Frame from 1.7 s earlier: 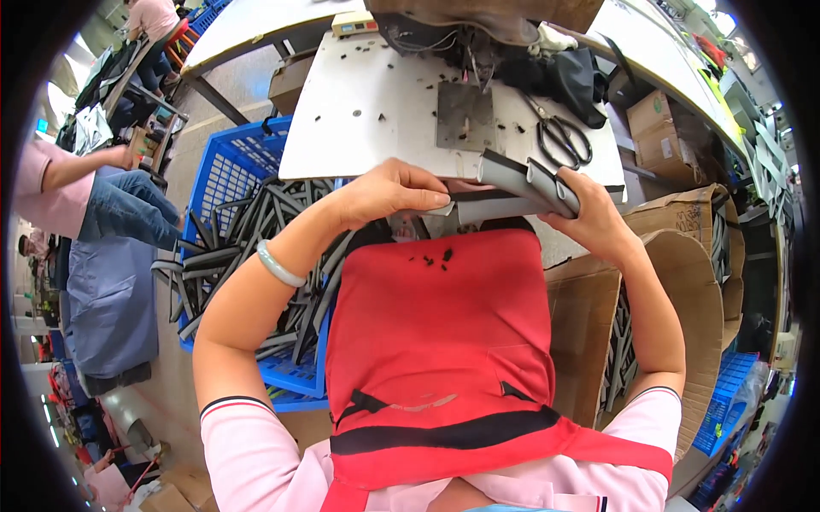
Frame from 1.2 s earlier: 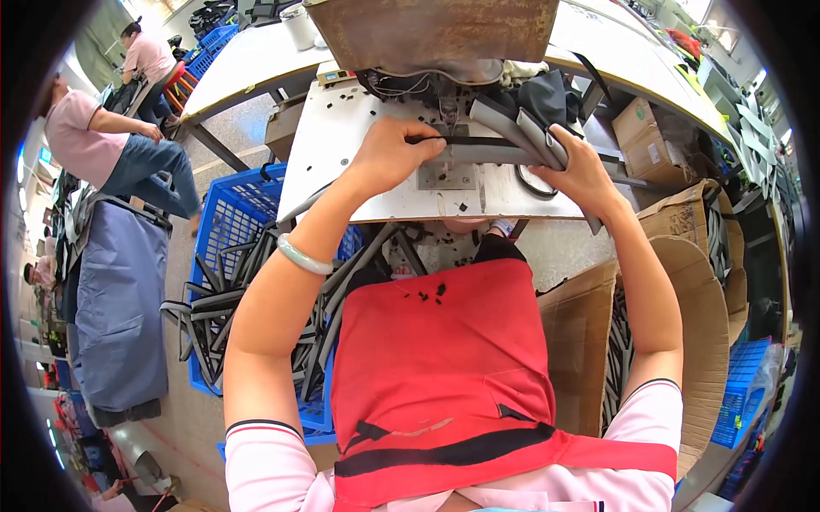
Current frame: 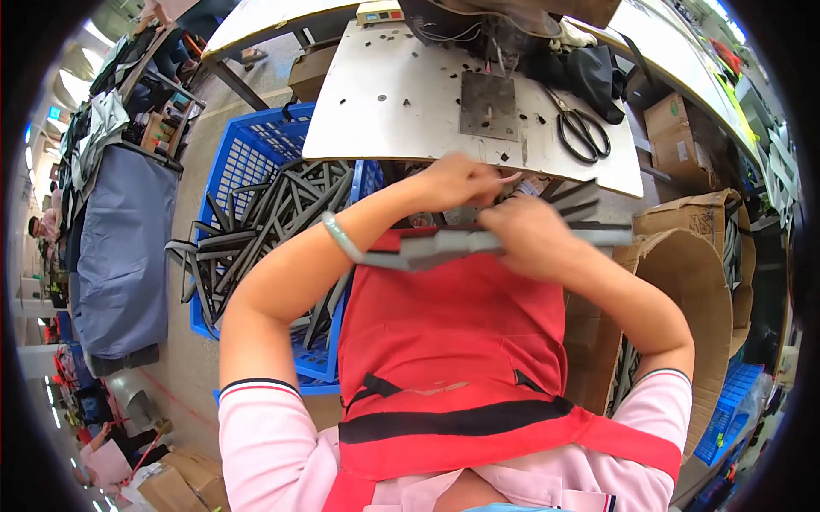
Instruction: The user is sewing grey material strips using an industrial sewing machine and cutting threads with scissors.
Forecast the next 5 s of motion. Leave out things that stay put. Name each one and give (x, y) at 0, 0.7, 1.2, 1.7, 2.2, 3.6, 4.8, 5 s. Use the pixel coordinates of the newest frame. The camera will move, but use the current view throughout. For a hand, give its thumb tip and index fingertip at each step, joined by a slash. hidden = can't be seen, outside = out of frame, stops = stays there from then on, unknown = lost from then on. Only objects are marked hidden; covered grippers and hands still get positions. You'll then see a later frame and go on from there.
long grey and black strip: (416, 255) (490, 110) (490, 96) (492, 88) (492, 79) (498, 98) (497, 94) (497, 90)
bunch of short grey strips: (545, 220) (589, 113) (592, 105) (592, 97) (594, 87) (599, 106) (606, 104) (605, 95)
left hand: (496, 191)/(491, 199) (468, 98)/(459, 100) (471, 86)/(461, 88) (468, 77)/(460, 79) (472, 66)/(463, 69) (481, 99)/(469, 95) (477, 93)/(464, 90) (478, 87)/(465, 83)
right hand: (504, 242)/(495, 231) (587, 148)/(587, 120) (585, 137)/(587, 117) (584, 125)/(586, 106) (580, 115)/(587, 105) (585, 133)/(592, 107) (588, 130)/(600, 121) (586, 122)/(595, 110)

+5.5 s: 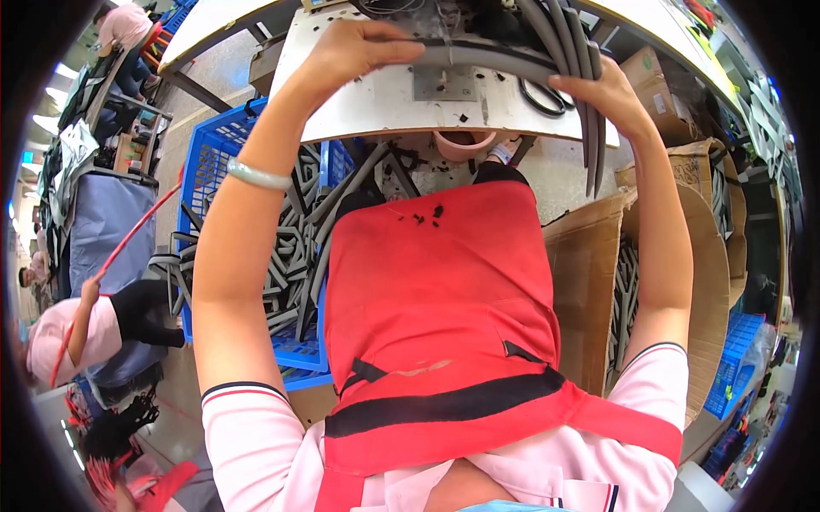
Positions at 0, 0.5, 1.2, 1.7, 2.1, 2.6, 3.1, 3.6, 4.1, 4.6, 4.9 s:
black-handled scissors: (542, 93) (542, 93) (542, 93) (542, 93) (542, 93) (542, 93) (542, 93) (542, 93) (542, 93) (535, 84) (487, 185)
long grey and black strip: (448, 54) (420, 239) (420, 238) (419, 164) (425, 75) (428, 59) (430, 54) (375, 62) (418, 176) (426, 193) (428, 213)
bunch of short grey strips: (574, 54) (518, 210) (523, 209) (552, 145) (559, 72) (560, 57) (562, 49) (597, 63) (661, 262) hidden hidden
left hand: (420, 57)/(408, 53) (325, 253)/(328, 248) (334, 237)/(333, 233) (375, 165)/(363, 153) (370, 76)/(357, 69) (377, 61)/(362, 57) (372, 54)/(361, 53) (344, 73)/(338, 75) (393, 183)/(393, 178) (417, 206)/(417, 207) (422, 221)/(423, 220)
right hand: (554, 86)/(561, 74) (519, 237)/(527, 201) (516, 237)/(531, 201) (547, 172)/(560, 138) (551, 98)/(573, 64) (544, 87)/(569, 56) (543, 83)/(570, 51) (594, 94)/(604, 70) (689, 212)/(704, 191) (553, 102)/(555, 80) (451, 221)/(466, 206)

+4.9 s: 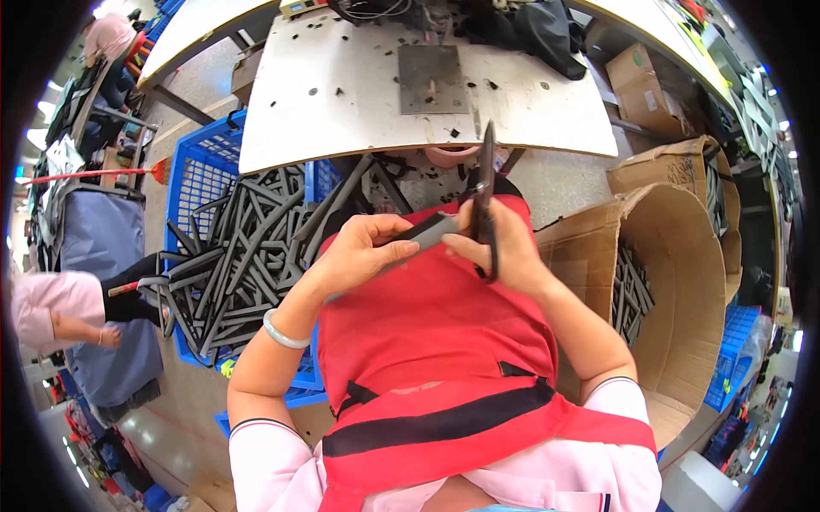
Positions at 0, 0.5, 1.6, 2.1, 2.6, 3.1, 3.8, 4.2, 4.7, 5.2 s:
black-handled scissors: (484, 211) (483, 262) (478, 285) (495, 88) (496, 77) stops
long grey and black strip: (420, 237) (398, 246) (402, 270) (410, 285) (415, 282) (407, 268) (355, 266) (339, 264) (347, 262) (354, 259)
thin black strap scrap: hidden hidden hidden hidden hidden hidden (525, 206) (525, 206) (530, 217) (563, 143)
left hand: (415, 245)/(415, 243) (423, 250)/(429, 244) (425, 279)/(427, 278) (421, 292)/(424, 289) (424, 288)/(425, 280) (416, 271)/(413, 263) (369, 268)/(369, 263) (349, 257)/(346, 257) (319, 266)/(316, 271) (358, 247)/(357, 253)
right hand: (446, 247)/(461, 229) (485, 302)/(498, 247) (475, 319)/(484, 280) (505, 98)/(511, 74) (518, 92)/(518, 86) (518, 93)/(520, 88) (521, 224)/(521, 226) (487, 251)/(490, 253) (493, 240)/(492, 244) (507, 218)/(508, 214)

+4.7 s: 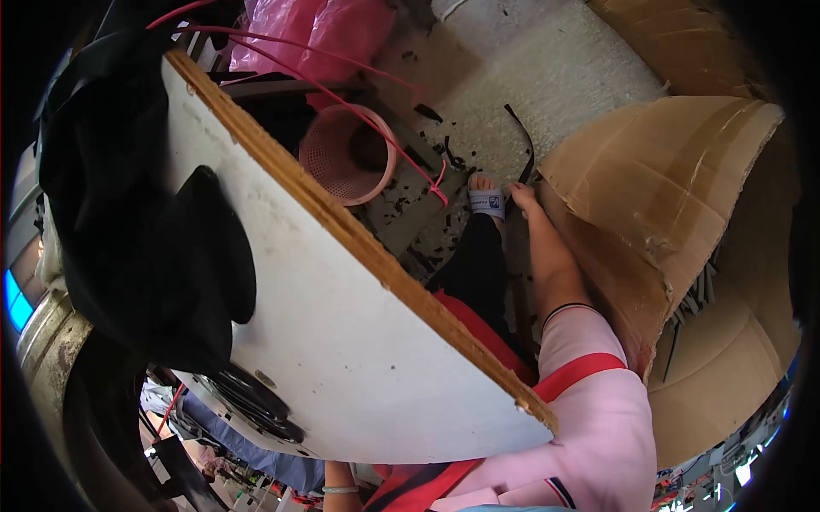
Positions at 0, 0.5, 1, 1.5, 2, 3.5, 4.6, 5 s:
long grey and black strip: (364, 406) (367, 401) (371, 395) (369, 390) (417, 463) (275, 488) (201, 419) (320, 481)
thin black strap scrap: (525, 143) (486, 70) hidden hidden hidden hidden hidden hidden
left hand: (353, 406)/(355, 406) (361, 393)/(365, 392) (366, 389)/(371, 387) (364, 385)/(368, 381) (462, 477)/(459, 463) (272, 510)/(260, 488) (194, 440)/(194, 418) (291, 503)/(287, 480)
right hand: (504, 183)/(507, 182) (498, 169)/(495, 162) unknown

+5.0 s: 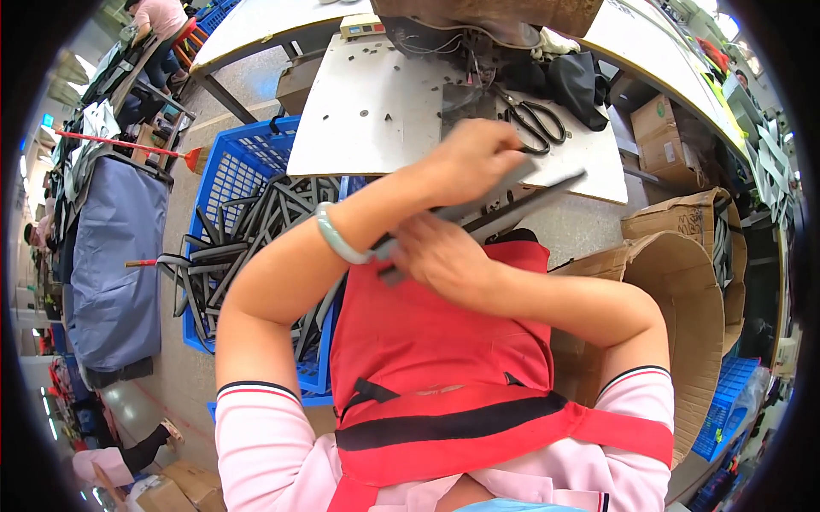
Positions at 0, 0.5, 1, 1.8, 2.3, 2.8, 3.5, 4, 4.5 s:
long grey and black strip: (480, 189) (462, 187) (486, 122) (465, 196) (450, 191) (475, 117) (424, 149) (441, 209) (479, 118)
second bunch of short grey strips: (493, 220) (549, 162) (563, 135) (511, 222) (532, 182) (543, 120) (521, 168) (536, 193) (573, 125)
left hand: (517, 153)/(509, 152) (462, 172)/(457, 188) (477, 117)/(469, 120) (502, 156)/(492, 154) (455, 177)/(452, 196) (469, 111)/(462, 115) (452, 114)/(446, 113) (441, 192)/(436, 215) (465, 111)/(457, 108)
right hand: (415, 254)/(408, 246) (510, 176)/(528, 149) (543, 144)/(537, 111) (457, 243)/(442, 231) (520, 204)/(532, 173) (527, 141)/(544, 104) (510, 178)/(507, 142) (525, 209)/(527, 177) (557, 149)/(573, 104)

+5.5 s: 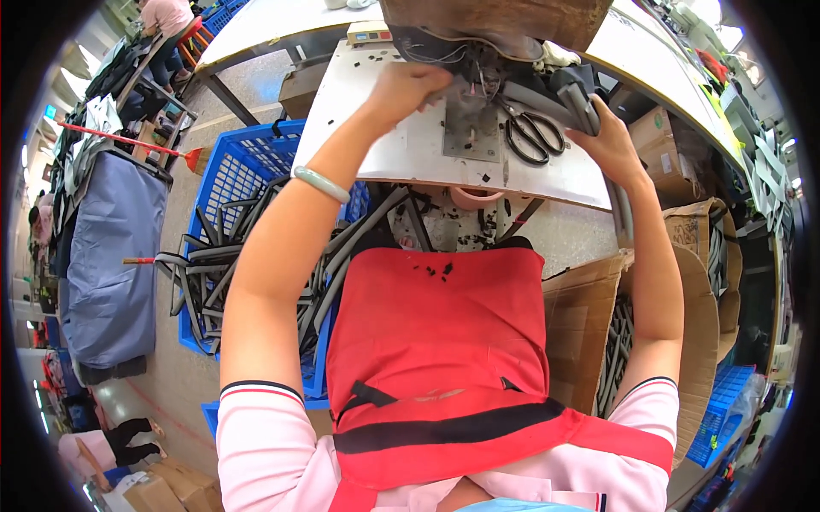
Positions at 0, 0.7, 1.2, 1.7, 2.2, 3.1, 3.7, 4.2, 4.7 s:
long grey and black strip: (442, 87) (465, 192) (473, 129) (475, 116) (431, 108) (512, 302) (472, 315) (476, 280) (490, 131)
second bunch of short grey strips: (579, 109) (561, 184) (571, 136) (573, 122) (612, 148) hidden hidden hidden hidden
left hand: (449, 75)/(453, 82) (447, 182)/(444, 200) (452, 119)/(443, 121) (455, 108)/(449, 109) (420, 105)/(416, 106) (444, 310)/(427, 313) (428, 319)/(416, 320) (447, 283)/(445, 274) (475, 128)/(467, 119)
right hand: (569, 129)/(583, 96) (563, 213)/(563, 171) (564, 164)/(575, 122) (566, 151)/(571, 113) (600, 171)/(614, 135) (512, 316)/(497, 313) (438, 329)/(440, 306) (498, 289)/(499, 265) (524, 151)/(527, 124)

